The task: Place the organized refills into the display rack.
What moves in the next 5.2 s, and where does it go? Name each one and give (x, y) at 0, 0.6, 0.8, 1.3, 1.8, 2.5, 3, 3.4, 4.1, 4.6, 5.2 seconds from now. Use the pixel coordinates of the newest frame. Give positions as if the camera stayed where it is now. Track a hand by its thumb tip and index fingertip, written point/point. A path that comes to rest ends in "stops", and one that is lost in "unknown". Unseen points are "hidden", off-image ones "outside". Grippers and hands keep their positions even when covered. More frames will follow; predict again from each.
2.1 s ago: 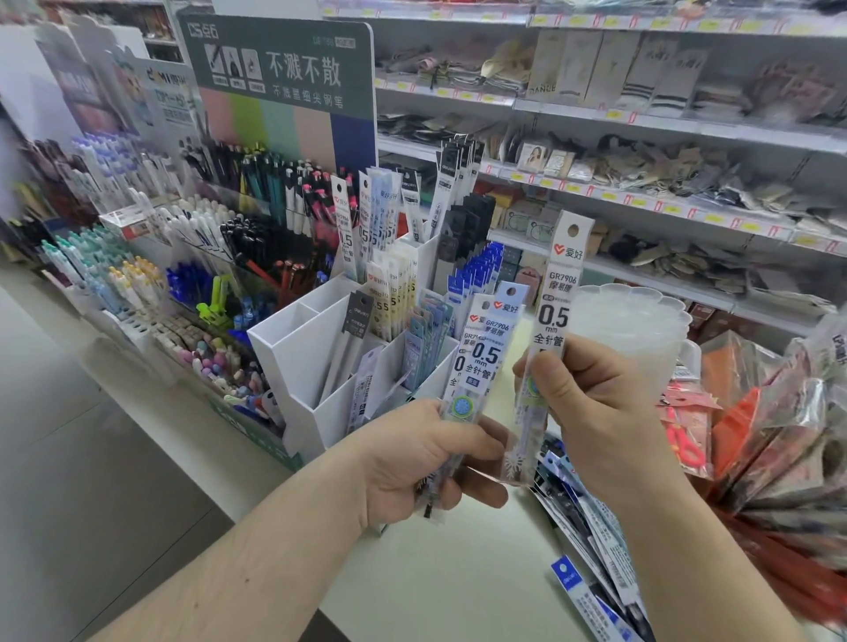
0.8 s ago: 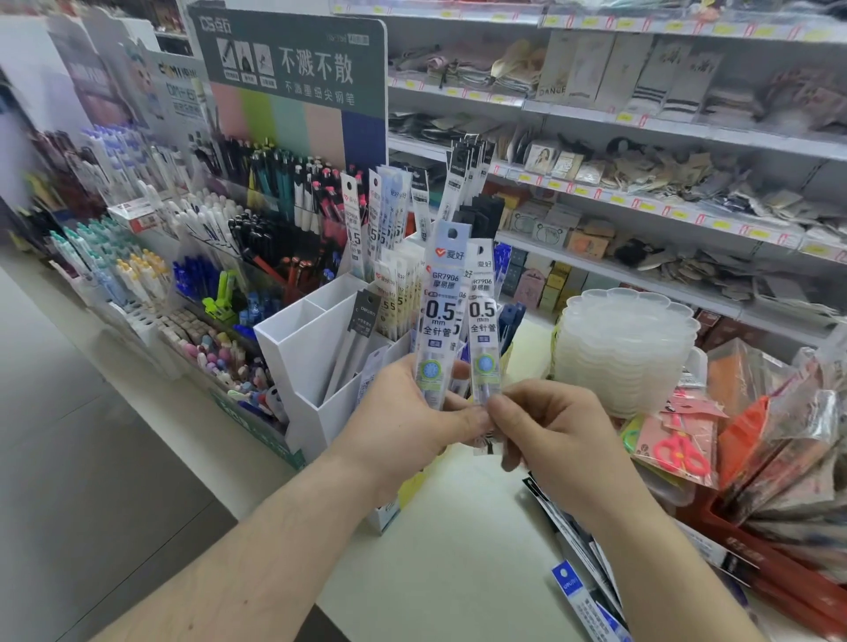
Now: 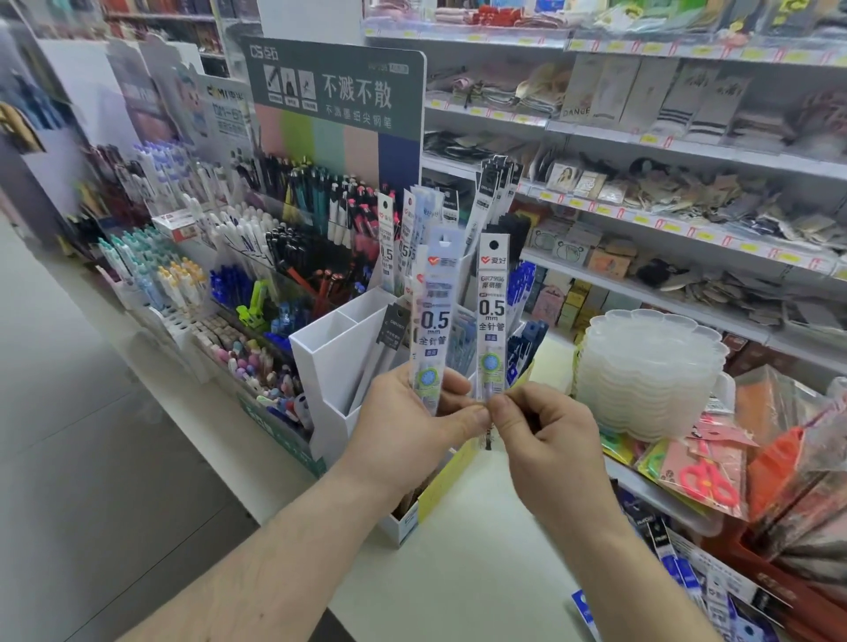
bunch of white and pale blue 0.5 refill packs: (430, 342) (409, 350) (410, 350) (426, 347) (461, 296) (402, 239) (466, 198) (467, 227) (427, 233) (439, 228) (437, 243)
single white 0.5 refill pack: (492, 339) (438, 345) (429, 339) hidden hidden hidden hidden hidden hidden hidden hidden
left hand: (486, 411)/(465, 387) (428, 348)/(443, 348) (407, 336)/(442, 354) (426, 381)/(436, 385) (406, 323)/(397, 299) (302, 256)/(313, 246) (307, 236)/(305, 228) (355, 259)/(386, 210) (372, 269)/(385, 244) (364, 240)/(377, 205) (396, 245)/(396, 203)
right hand: (488, 393)/(500, 432) (435, 398)/(433, 430) (420, 405)/(433, 450) (404, 351)/(414, 347) (407, 270)/(415, 281) (299, 214)/(329, 209) (385, 191)/(389, 182) (406, 221)/(416, 223) (370, 235)/(378, 228) (389, 219)/(400, 216) (390, 242)/(395, 231)

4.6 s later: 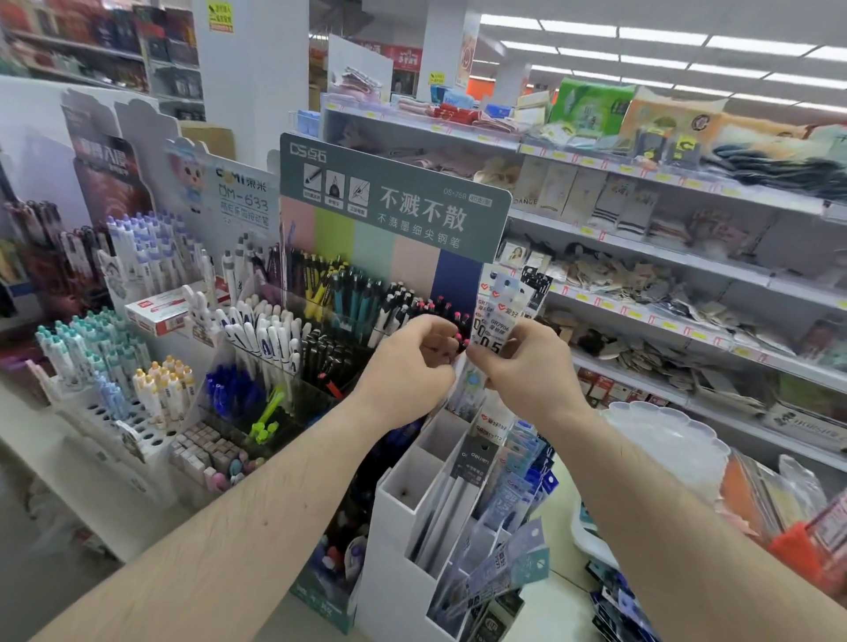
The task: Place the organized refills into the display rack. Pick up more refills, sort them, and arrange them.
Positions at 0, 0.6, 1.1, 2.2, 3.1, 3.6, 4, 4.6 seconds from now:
bunch of white and pale blue 0.5 refill packs: (487, 338) (491, 355) (471, 359) (489, 363) (468, 367) (456, 369) stops
loose pile of refill packs: (619, 606) (619, 606) (619, 606) (619, 606) outside outside outside outside
left hand: (443, 365)/(460, 330) (486, 375)/(480, 330) (483, 363)/(480, 332) (512, 379)/(509, 317) outside outside outside outside
right hand: (468, 343)/(476, 338) (476, 370)/(482, 359) (460, 385)/(481, 394) (517, 375)/(517, 375) outside outside outside/(670, 634) outside

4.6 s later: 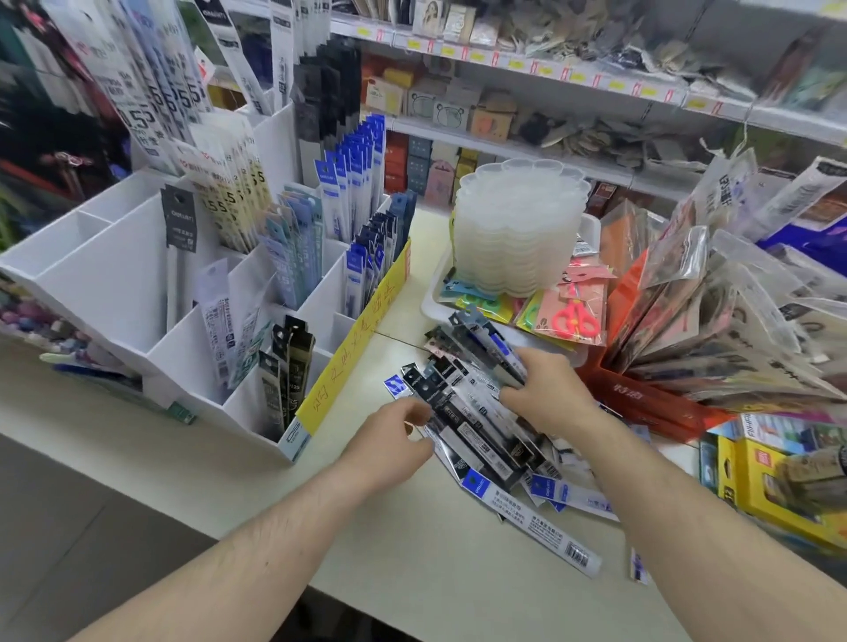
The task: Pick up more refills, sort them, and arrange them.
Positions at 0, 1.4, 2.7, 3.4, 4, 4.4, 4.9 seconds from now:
loose pile of refill packs: (510, 430) (543, 438) (540, 436) (520, 429) (516, 442) stops
bundle of mixed blue-grey refill packs: (487, 347) (328, 367) (371, 411) (357, 416) (341, 428) (347, 439) (352, 391)
handful of blue and black refill packs: hidden hidden (477, 437) (445, 422) (452, 397) (472, 410) (431, 360)
left hand: (427, 435)/(432, 405) (378, 394)/(377, 385) (401, 421)/(385, 420) (386, 398)/(371, 399) (372, 405)/(358, 403) (382, 414)/(366, 412) (392, 377)/(385, 384)
right hand: (504, 388)/(507, 381) (398, 415)/(417, 342) (533, 509)/(533, 486) (429, 440)/(464, 396) (465, 431)/(467, 426) (465, 400)/(454, 390) (416, 390)/(414, 357)

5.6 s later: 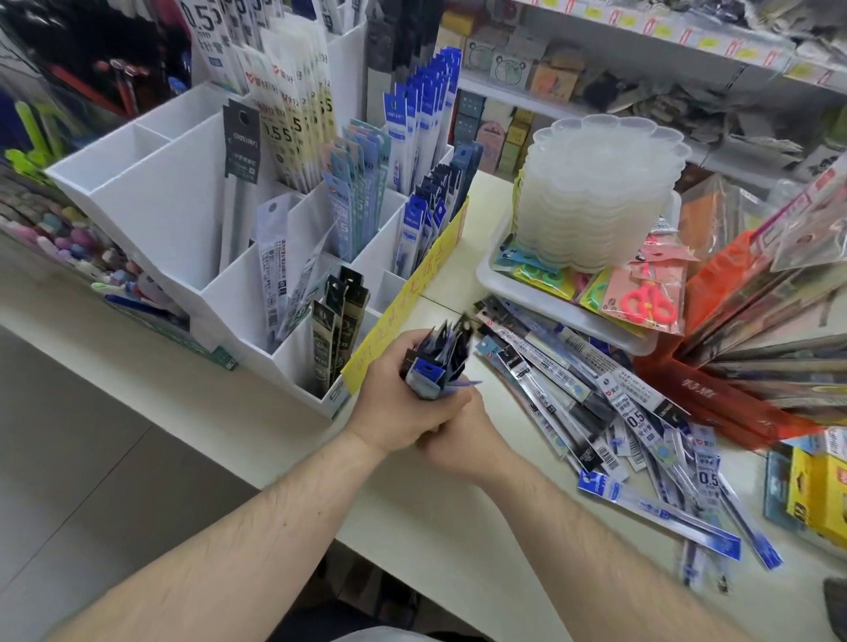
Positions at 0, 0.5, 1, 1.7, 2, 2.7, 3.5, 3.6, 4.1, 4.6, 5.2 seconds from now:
bundle of mixed blue-grey refill packs: (435, 368) (406, 344) (412, 299) (390, 292) (395, 283) (414, 246) (434, 274) (421, 272) (390, 287) (301, 302) (326, 286)
blue-ended Deli refill pack: hidden hidden (409, 242) (417, 242) (453, 229) (522, 332) (626, 236) (635, 239) (537, 254) (548, 231) (477, 248)
blue-ended Deli refill pack: hidden hidden hidden hidden hidden (481, 209) (524, 252) (554, 245) (471, 294) (472, 270) (383, 267)
left hand: (464, 391)/(438, 340) (429, 349)/(446, 329) (448, 326)/(453, 284) (449, 328)/(454, 271) (459, 293)/(459, 250) (475, 212)/(474, 210) (493, 254)/(502, 240) (482, 251)/(485, 237) (442, 266)/(467, 235) (349, 355)/(372, 275) (391, 317)/(402, 257)
right hand: (421, 421)/(403, 390) (397, 433)/(415, 358) (391, 396)/(384, 349) (390, 236)/(418, 257) (449, 204)/(449, 229) (451, 238)/(470, 170) (535, 202)/(534, 223) (558, 197)/(568, 231) (463, 219)/(447, 238) (477, 197)/(472, 225) (453, 174)/(404, 222)

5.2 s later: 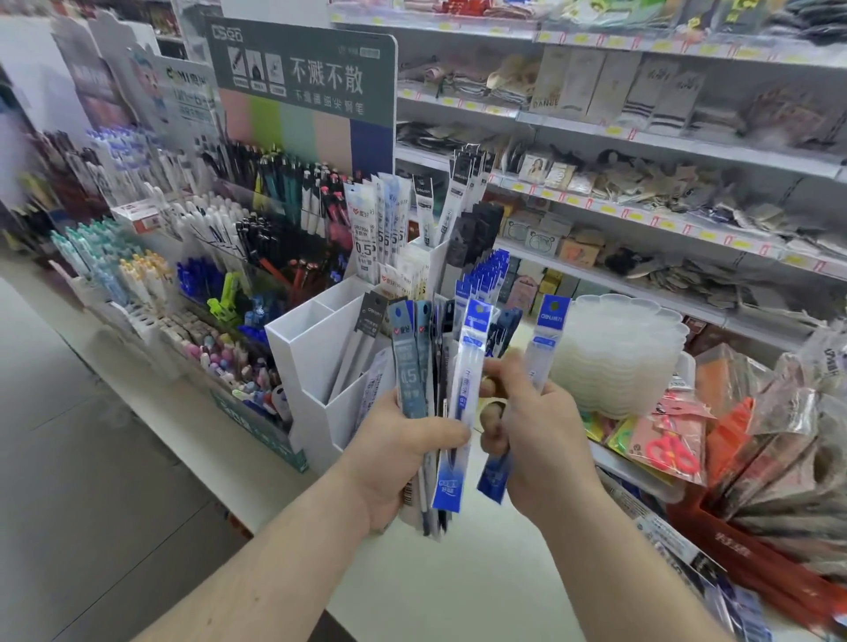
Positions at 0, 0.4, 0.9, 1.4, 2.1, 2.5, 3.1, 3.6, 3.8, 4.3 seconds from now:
bundle of mixed blue-grey refill packs: (423, 413) (427, 407) (403, 379) (368, 351) (371, 354) (408, 367) (457, 411) stops
blue-ended Deli refill pack: (524, 397) (513, 391) (498, 372) (503, 293) (475, 301) hidden hidden hidden hidden hidden
blue-ended Deli refill pack: (462, 404) (470, 399) (484, 369) (497, 293) (471, 301) hidden hidden hidden hidden hidden
black-and-white Deli refill pack: hidden hidden hidden hidden hidden hidden (505, 413) (545, 389) (522, 399) (527, 415)
dark grey refill packs: hidden hidden hidden hidden hidden hidden (477, 440) (475, 412) (475, 416) (481, 418)
left hand: (467, 438)/(473, 397) (474, 427)/(470, 394) (451, 393)/(439, 371) (410, 354)/(403, 344) (417, 357)/(404, 337) (453, 390)/(455, 356) (488, 425)/(517, 399) (481, 424)/(482, 388) (494, 436)/(510, 404) (486, 428)/(516, 395)
right hand: (510, 350)/(475, 375) (531, 332)/(475, 352) (502, 338)/(486, 356) (498, 289)/(497, 300) (467, 318)/(465, 325) (490, 310)/(486, 307) (476, 381)/(484, 378) (515, 359)/(513, 369) (453, 391)/(486, 375) (471, 386)/(474, 378)

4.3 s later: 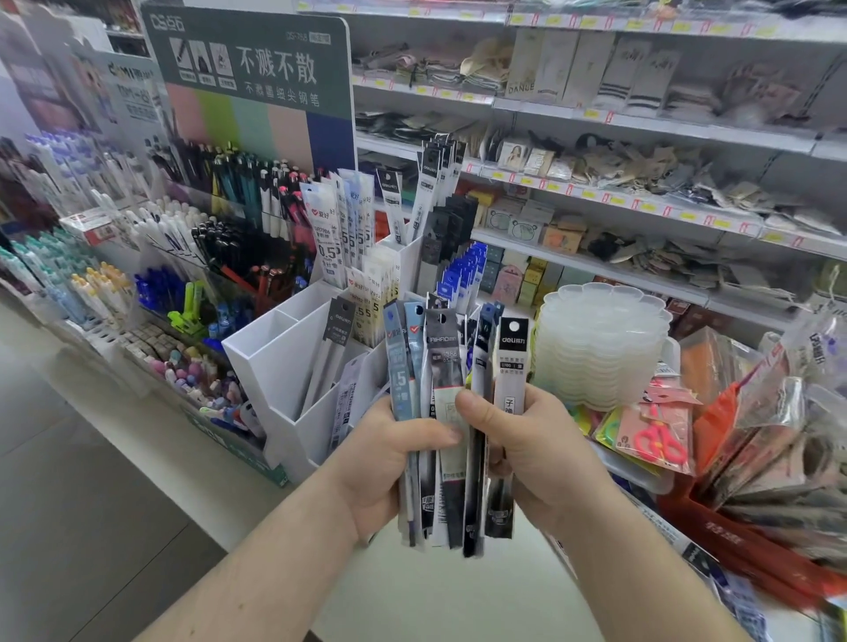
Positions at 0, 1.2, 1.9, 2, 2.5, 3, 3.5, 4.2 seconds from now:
bundle of mixed blue-grey refill packs: (423, 424) (433, 409) (415, 413) (421, 417) (434, 435) (429, 424) (384, 393) (323, 341)
black-and-white Deli refill pack: (506, 424) (536, 404) (562, 403) (554, 404) (534, 423) (513, 423) (560, 393) (502, 224)
dark grey refill packs: (457, 430) (495, 425) (518, 427) (507, 429) (490, 437) (471, 428) (515, 381) (469, 230)
left hand: (462, 441)/(492, 403) (481, 427)/(481, 387) (439, 426)/(447, 391) (449, 427)/(461, 394) (477, 469)/(494, 421) (460, 447)/(459, 403) (436, 418)/(427, 369) (362, 345)/(355, 305)
right hand: (444, 397)/(449, 386) (474, 389)/(478, 386) (504, 400)/(486, 381) (492, 403)/(474, 384) (480, 405)/(470, 401) (488, 418)/(481, 424) (506, 374)/(513, 376) (456, 226)/(464, 243)

